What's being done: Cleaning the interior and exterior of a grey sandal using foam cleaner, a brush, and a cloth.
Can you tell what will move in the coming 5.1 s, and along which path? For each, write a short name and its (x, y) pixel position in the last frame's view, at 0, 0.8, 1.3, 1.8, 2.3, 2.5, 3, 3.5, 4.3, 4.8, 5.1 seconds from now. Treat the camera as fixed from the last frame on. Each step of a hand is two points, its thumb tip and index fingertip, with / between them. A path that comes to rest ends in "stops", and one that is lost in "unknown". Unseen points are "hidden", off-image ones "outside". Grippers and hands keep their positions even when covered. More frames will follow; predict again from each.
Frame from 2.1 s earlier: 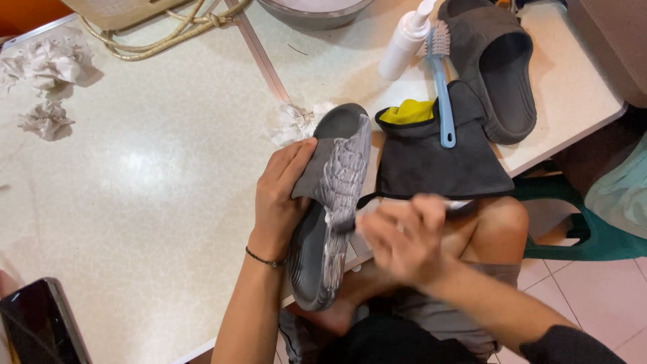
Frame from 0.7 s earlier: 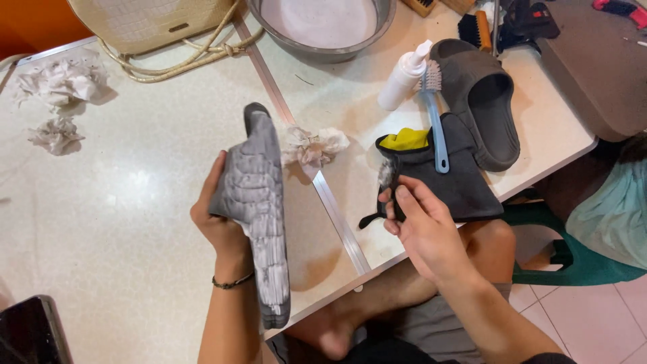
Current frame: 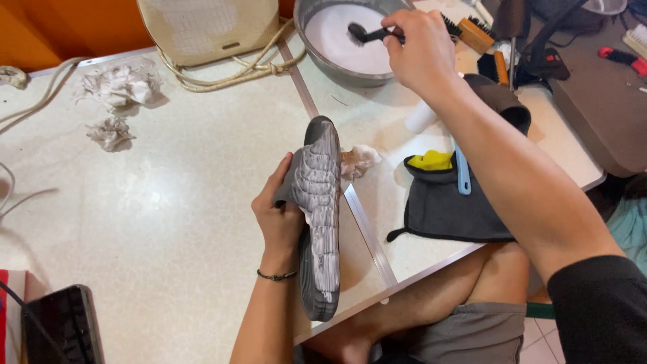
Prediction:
grey slide sandal: (317, 214) (325, 217) (325, 214) (319, 216) (306, 213) (307, 214) (332, 223) (332, 226) (337, 227) stops
small black brush: (386, 33) (373, 49) (368, 72) (362, 98) (355, 129) (368, 126) stops
crumpled white tissue: (359, 161) (359, 161) (359, 161) (359, 161) (359, 161) (359, 161) (387, 121) (357, 147) (360, 158) (360, 159) (358, 166)
left hand: (288, 197)/(288, 157) (301, 182)/(297, 151) (300, 180)/(297, 151) (298, 181)/(293, 153) (288, 182)/(279, 154) (290, 182)/(281, 157) (316, 187)/(315, 164) (318, 183)/(320, 163) (321, 184)/(324, 162) stops
right hand: (389, 40)/(385, 30) (382, 43)/(382, 42) (403, 6)/(399, 1) outside/(400, 9) (358, 127)/(349, 124) (344, 160)/(340, 137) (395, 142)/(376, 113) (372, 157)/(346, 144) (387, 179)/(357, 155) (384, 176)/(357, 149) (379, 184)/(357, 164)

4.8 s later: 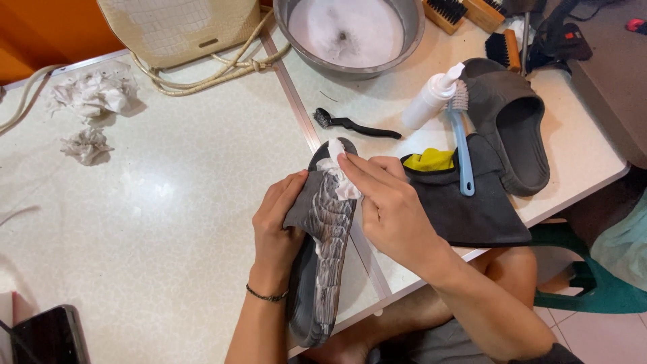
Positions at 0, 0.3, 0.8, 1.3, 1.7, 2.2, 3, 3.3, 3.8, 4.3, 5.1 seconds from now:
grey slide sandal: (321, 241) (323, 238) (324, 239) (326, 239) (325, 237) (325, 241) (320, 237) (318, 236) (323, 232) (322, 232) (317, 225)
crumpled white tissue: (340, 172) (338, 178) (345, 180) (338, 185) (341, 190) (342, 198) (327, 197) (325, 219) (339, 250) outside (369, 241)
left hand: (304, 192)/(306, 171) (304, 192)/(307, 171) (307, 193)/(308, 171) (310, 191)/(313, 170) (311, 193)/(313, 171) (312, 195)/(313, 172) (294, 197)/(306, 174) (302, 193)/(306, 174) (299, 192)/(308, 173) (297, 196)/(303, 173) (291, 188)/(289, 167)
right hand: (371, 186)/(339, 158) (365, 194)/(338, 175) (378, 187)/(335, 153) (372, 199)/(332, 183) (378, 195)/(331, 180) (353, 180)/(327, 177) (369, 203)/(324, 191) (358, 223)/(319, 216) (350, 263)/(323, 251) outside (380, 248)/(382, 212)

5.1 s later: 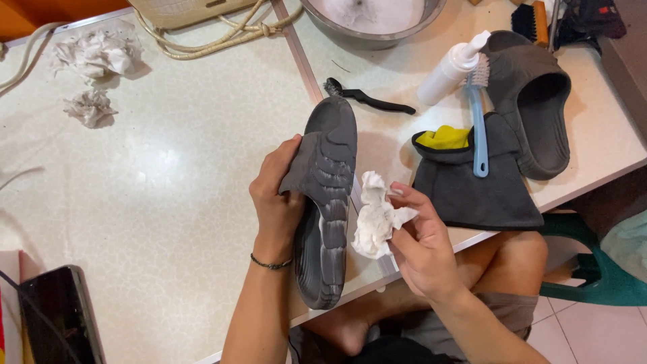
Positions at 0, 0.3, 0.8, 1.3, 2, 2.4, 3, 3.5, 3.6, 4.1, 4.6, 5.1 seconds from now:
crumpled white tissue: (377, 217) (360, 219) (355, 215) (348, 220) (325, 278) (330, 223) (341, 276) (312, 232) (314, 232) (343, 288) (349, 264) (336, 242)
left hand: (299, 161)/(298, 138) (295, 165)/(297, 140) (294, 167)/(297, 141) (294, 169)/(299, 140) (300, 174)/(309, 141) (307, 165)/(310, 140) (295, 177)/(301, 141) (292, 180)/(303, 141) (293, 180)/(303, 140) (294, 179)/(303, 141) (295, 173)/(302, 141) (295, 173)/(301, 140)
right hand: (387, 226)/(392, 190) (374, 230)/(367, 202) (369, 224)/(362, 197) (365, 249)/(345, 205) (356, 278)/(332, 274) (349, 226)/(335, 223) (362, 281)/(349, 262) (334, 243)/(319, 228) (335, 238)/(318, 226) (366, 286)/(341, 271) (366, 267)/(347, 254) (359, 245)/(334, 231)

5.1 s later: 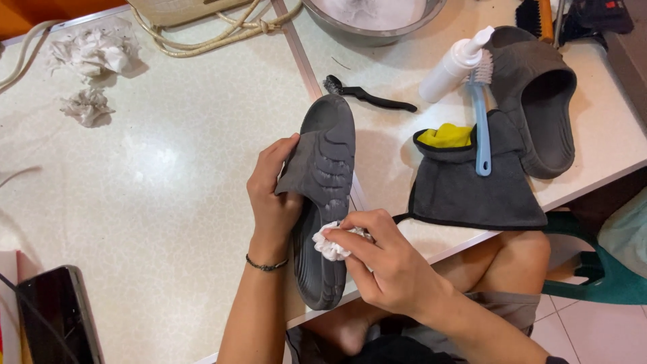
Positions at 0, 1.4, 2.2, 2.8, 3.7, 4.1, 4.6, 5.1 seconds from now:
grey slide sandal: (322, 198) (330, 200) (334, 199) stops
crumpled white tissue: (333, 242) (338, 193) (349, 185) (362, 175) (366, 133) (363, 190) (356, 160) (392, 191)
left hand: (292, 171)/(297, 138) (300, 165)/(307, 138) (306, 164)/(311, 137) (315, 164)/(318, 138) (309, 166)/(313, 140) (307, 173)/(317, 142) (307, 164)/(311, 141) (309, 163)/(316, 141)
right hand: (356, 244)/(331, 230) (348, 195)/(336, 185) (357, 187)/(348, 179) (370, 179)/(359, 169) (373, 147)/(373, 118) (373, 206)/(364, 190) (369, 165)/(360, 153) (401, 199)/(390, 188)

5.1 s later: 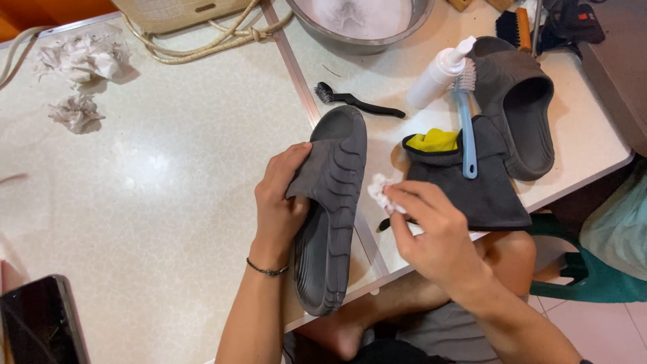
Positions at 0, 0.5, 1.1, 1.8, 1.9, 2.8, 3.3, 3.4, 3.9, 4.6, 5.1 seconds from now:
crumpled white tissue: (384, 193) (366, 170) (370, 162) (382, 179) (381, 181) (377, 190) (369, 173) (371, 176) (385, 168) (382, 163) (377, 137)
right hand: (393, 201)/(382, 190) (371, 182)/(357, 175) (384, 179)/(362, 175) (390, 194)/(362, 181) (388, 197)/(359, 182) (386, 195)/(361, 173) (379, 188)/(360, 181) (379, 189)/(361, 181) (392, 173)/(374, 158) (389, 173)/(376, 153) (388, 151)/(371, 135)

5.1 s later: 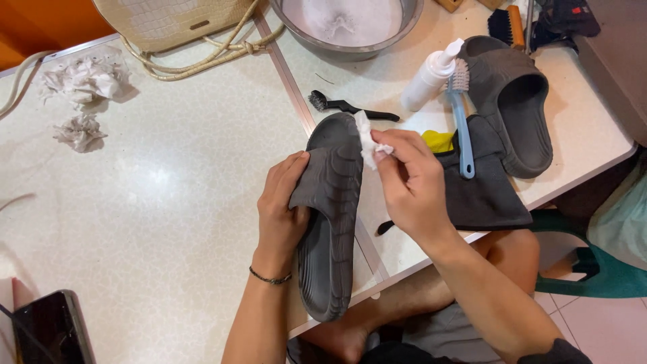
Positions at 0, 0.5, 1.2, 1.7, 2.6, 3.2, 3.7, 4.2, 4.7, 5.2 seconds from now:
crumpled white tissue: (369, 143) (335, 171) (394, 196) (405, 191) (333, 337) (354, 317) (404, 197) (397, 208) (400, 205) (396, 210)
left hand: (303, 176)/(307, 153) (309, 177)/(311, 155) (304, 193)/(302, 151) (310, 186)/(306, 154) (307, 183)/(310, 160) (310, 184)/(310, 159) (304, 180)/(303, 156) (309, 179)/(302, 154) stops
right hand: (381, 156)/(362, 141) (364, 173)/(343, 162) (398, 204)/(391, 191) (412, 203)/(409, 187) (348, 348)/(332, 321) (374, 315)/(353, 302) (404, 213)/(408, 183) (399, 223)/(400, 197) (396, 222)/(403, 189) (394, 223)/(400, 191)

